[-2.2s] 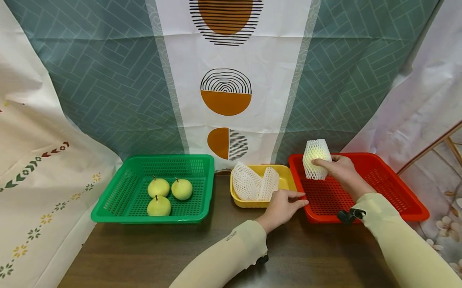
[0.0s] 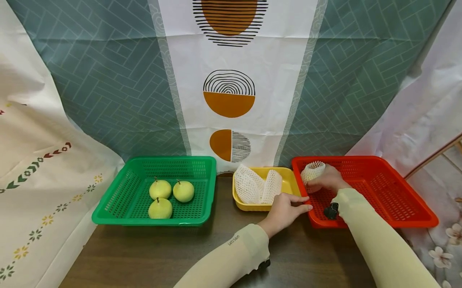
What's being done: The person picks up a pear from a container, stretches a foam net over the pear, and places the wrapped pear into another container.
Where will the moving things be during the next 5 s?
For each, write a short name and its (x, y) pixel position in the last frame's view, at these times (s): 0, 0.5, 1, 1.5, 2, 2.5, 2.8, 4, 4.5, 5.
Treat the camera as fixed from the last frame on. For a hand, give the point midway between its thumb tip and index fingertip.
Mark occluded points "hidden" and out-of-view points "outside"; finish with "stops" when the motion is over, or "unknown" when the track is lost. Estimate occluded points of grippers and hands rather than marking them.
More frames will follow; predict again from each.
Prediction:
left hand: (310, 203) (310, 203) (311, 203) (311, 202) (304, 195) (286, 181) (272, 181) (227, 165) (175, 161) (127, 178)
right hand: (310, 177) (309, 180) (309, 179) (315, 172) (309, 158) (298, 161) (288, 174) (247, 168) (216, 166) (191, 175)

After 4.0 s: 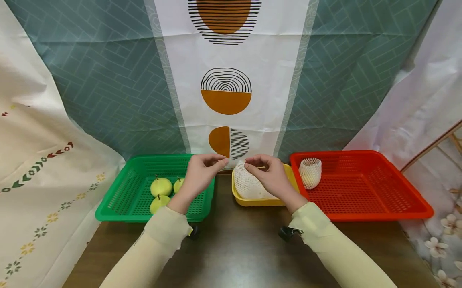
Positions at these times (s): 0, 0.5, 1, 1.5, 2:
left hand: (225, 161) (175, 158) (129, 176) (118, 187) (106, 191)
right hand: (244, 164) (214, 163) (190, 172) (172, 185) (169, 194)

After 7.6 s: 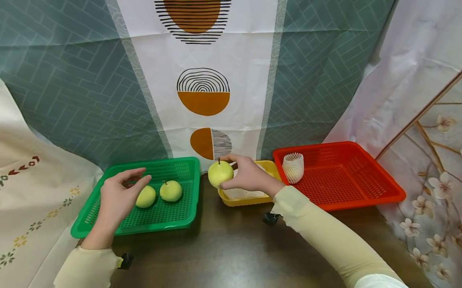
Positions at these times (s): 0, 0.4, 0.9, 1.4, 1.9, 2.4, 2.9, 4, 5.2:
yellow-green pear: (220, 174) (228, 175) (234, 181) (237, 194) (242, 206) (245, 216) (249, 218) stops
left hand: (144, 174) (183, 170) (215, 180) (233, 195) (239, 210) (243, 220) (246, 223) (243, 209) (223, 194)
right hand: (217, 173) (225, 174) (231, 181) (236, 195) (240, 208) (243, 216) (247, 219) (250, 216) (251, 177)

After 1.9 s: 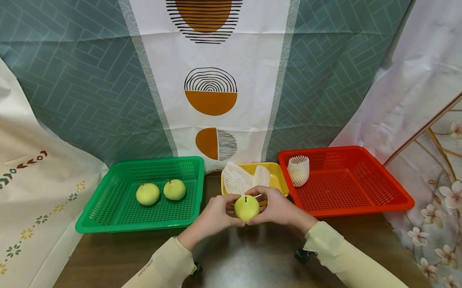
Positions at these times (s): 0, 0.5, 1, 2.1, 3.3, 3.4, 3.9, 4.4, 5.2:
yellow-green pear: (246, 208) (249, 217) (252, 220) stops
left hand: (243, 212) (247, 222) (249, 225) (247, 210) (227, 194) stops
right hand: (244, 209) (247, 218) (250, 220) (253, 218) (255, 179) (255, 179) (258, 187) (261, 190) (263, 174)

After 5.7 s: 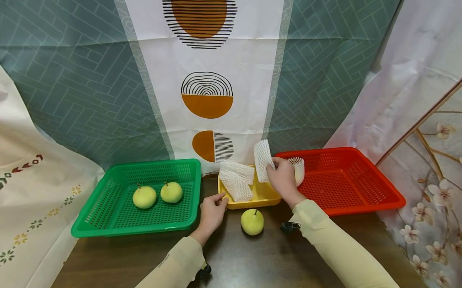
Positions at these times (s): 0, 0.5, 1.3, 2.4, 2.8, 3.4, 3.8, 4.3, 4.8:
white foam net sleeve: (263, 160) (254, 159) (234, 185) (231, 198) (233, 199) (242, 200) (248, 202) (249, 210) (250, 212)
left hand: (225, 196) (228, 195) (226, 175) (234, 184) (234, 186) (243, 191) (245, 198) (249, 204) (241, 210)
right hand: (266, 162) (256, 162) (237, 190) (244, 183) (245, 190) (253, 194) (257, 198) (256, 208) (255, 209)

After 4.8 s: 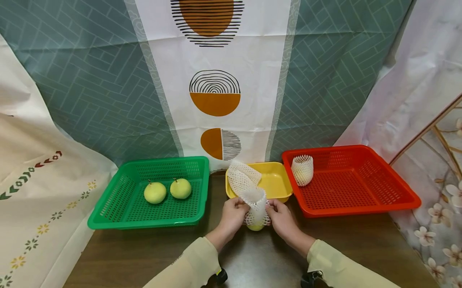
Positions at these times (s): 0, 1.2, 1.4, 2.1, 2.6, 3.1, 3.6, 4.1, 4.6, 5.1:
yellow-green pear: (256, 221) (256, 221) (256, 221) (253, 217) (253, 215) (253, 215) (253, 214) (253, 214) (253, 214) (253, 198)
white foam net sleeve: (256, 209) (256, 212) (256, 212) (256, 209) (255, 208) (254, 211) (254, 211) (254, 211) (253, 211) (253, 191)
left hand: (248, 207) (241, 210) (241, 209) (247, 215) (254, 218) (253, 222) (252, 221) (252, 221) (251, 221) (248, 198)
right hand: (262, 206) (264, 212) (265, 212) (255, 215) (253, 216) (253, 218) (255, 217) (254, 217) (254, 218) (255, 199)

